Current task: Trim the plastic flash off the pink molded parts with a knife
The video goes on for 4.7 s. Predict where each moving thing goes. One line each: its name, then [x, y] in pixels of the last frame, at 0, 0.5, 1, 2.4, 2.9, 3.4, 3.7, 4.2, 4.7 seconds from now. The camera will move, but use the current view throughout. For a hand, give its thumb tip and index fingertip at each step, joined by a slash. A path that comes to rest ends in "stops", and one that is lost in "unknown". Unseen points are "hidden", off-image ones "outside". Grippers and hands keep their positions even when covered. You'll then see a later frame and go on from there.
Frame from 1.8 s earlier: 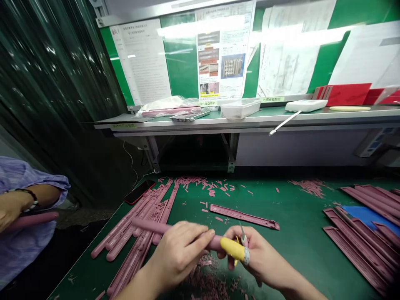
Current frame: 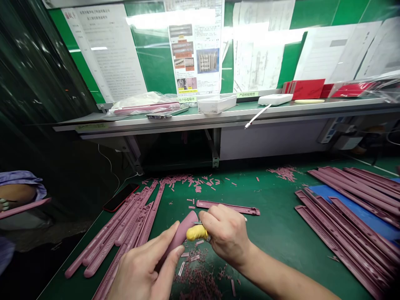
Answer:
small trimming knife: [216, 222] [217, 226] [235, 225] outside [197, 253] [218, 226] [236, 217] [237, 240] [221, 224]
long pink molded part: [159, 262] [150, 213] [169, 243] [160, 227] [170, 220] [111, 256] [128, 237] stops
long pink molded part: hidden hidden hidden hidden hidden hidden [154, 204] [178, 225] [171, 246]
long pink molded part: hidden hidden hidden hidden hidden [206, 216] [233, 201] [227, 220] [228, 218]
left hand: [179, 256]/[184, 225] [161, 239]/[183, 233] [173, 244]/[183, 220] [172, 197]/[175, 197] [188, 200]/[186, 193] [174, 204]/[172, 199] [168, 195]/[164, 192] [186, 205]/[190, 202] [174, 238]/[189, 225]
right hand: [204, 220]/[204, 228] [204, 235]/[211, 236] [224, 207]/[218, 215] [197, 275]/[180, 294] [192, 260]/[186, 246] [216, 232]/[212, 232] [242, 219]/[238, 219] [245, 240]/[238, 237] [221, 226]/[207, 212]

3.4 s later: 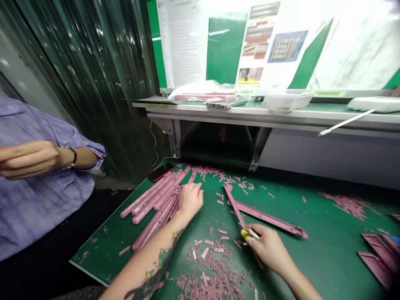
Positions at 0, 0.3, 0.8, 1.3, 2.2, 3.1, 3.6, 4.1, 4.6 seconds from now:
small trimming knife: [253, 234] [274, 234] [273, 259] [288, 237] [287, 250] [261, 207] [236, 239] [249, 230] [267, 206]
long pink molded part: [164, 217] [186, 219] stops
long pink molded part: hidden [190, 188] [218, 216] [217, 232] [198, 210] [227, 242] [225, 239] [219, 224] [236, 229]
long pink molded part: [241, 219] [273, 216] [264, 232] [302, 234] stops
left hand: [210, 194]/[207, 189] [204, 185]/[201, 181] [231, 200]/[231, 199] [221, 227]/[233, 221] [201, 214]/[219, 212] [238, 214]/[237, 210] [236, 197]/[237, 190] [230, 183]/[231, 177] [248, 199]/[244, 190]
right hand: [249, 239]/[244, 237] [282, 239]/[276, 237] [284, 264]/[274, 256] [289, 239]/[268, 217] [282, 243]/[262, 218] [247, 206]/[256, 210] [228, 240]/[238, 246] [249, 234]/[242, 216] [267, 209]/[261, 195]

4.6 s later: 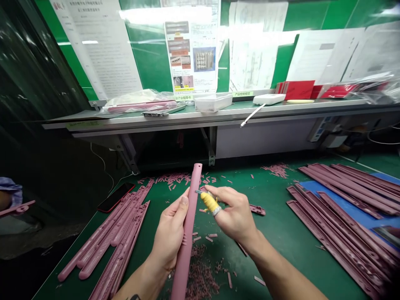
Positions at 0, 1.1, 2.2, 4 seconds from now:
small trimming knife: [209, 196] [205, 193] [200, 188] hidden
long pink molded part: [187, 229] [187, 240] [183, 229] [155, 226]
left hand: [190, 197]/[192, 188] [194, 212]/[196, 203] [183, 209]/[190, 203] [147, 224]/[158, 201]
right hand: [210, 198]/[204, 187] [201, 200]/[210, 201] [191, 191]/[200, 203] unknown

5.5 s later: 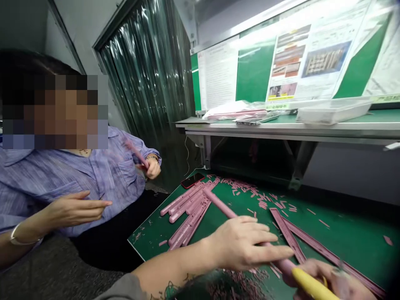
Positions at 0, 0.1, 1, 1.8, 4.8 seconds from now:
small trimming knife: hidden hidden [314, 268] [314, 267] [261, 153]
long pink molded part: [244, 227] [243, 239] [222, 208] [214, 227] [207, 213]
left hand: [273, 268]/[291, 245] [265, 270]/[284, 248] [250, 232]/[277, 234] [256, 248]/[278, 236] unknown

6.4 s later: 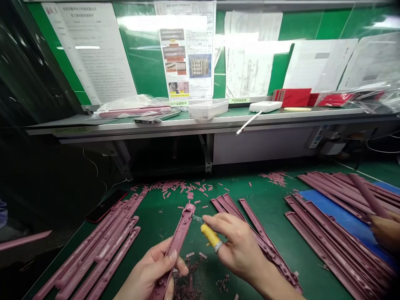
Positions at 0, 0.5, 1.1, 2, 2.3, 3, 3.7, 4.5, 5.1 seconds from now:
small trimming knife: [208, 223] [213, 228] [214, 225] [222, 228] [219, 224] [211, 213] [221, 201] [194, 262] [202, 197]
long pink molded part: [171, 260] [167, 262] [149, 253] [161, 268] [163, 264] [168, 251] [204, 248] [185, 249] [177, 253]
left hand: [182, 246]/[187, 240] [181, 255]/[184, 239] [166, 252]/[178, 232] [163, 269]/[179, 237] [163, 268]/[181, 234] [175, 247]/[180, 222] [209, 220]/[208, 214] [187, 196]/[190, 190] [188, 218]/[187, 211]
right hand: [210, 234]/[202, 222] [213, 235]/[208, 226] [207, 240]/[204, 231] [213, 228]/[211, 232] [211, 222]/[210, 221] [209, 222]/[200, 215] [215, 207]/[223, 208] [193, 262]/[201, 267] [190, 207]/[199, 203]

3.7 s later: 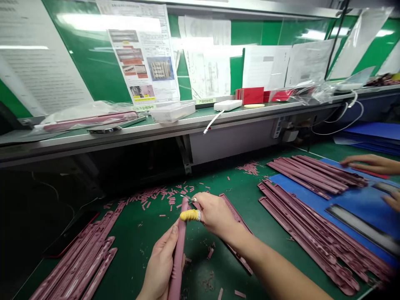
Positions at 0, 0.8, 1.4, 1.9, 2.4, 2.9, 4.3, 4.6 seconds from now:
small trimming knife: [196, 202] [169, 272] [175, 202] [162, 246] [171, 211] [173, 233] [157, 287] [184, 259]
long pink molded part: [179, 254] [155, 263] [149, 269] [139, 285] [140, 273] [147, 277] [34, 258] [122, 254]
left hand: [182, 225]/[183, 218] [154, 205]/[161, 197] [158, 227]/[160, 220] [158, 219]/[159, 209] [151, 223]/[154, 211] [153, 238]/[159, 224] [21, 268]/[72, 222] [143, 258]/[129, 229]
right hand: [189, 209]/[198, 208] [168, 272]/[177, 276] [160, 215]/[172, 208] [152, 259]/[167, 250] [155, 229]/[167, 216] [158, 236]/[173, 239] outside/[137, 277] [157, 277]/[162, 279]

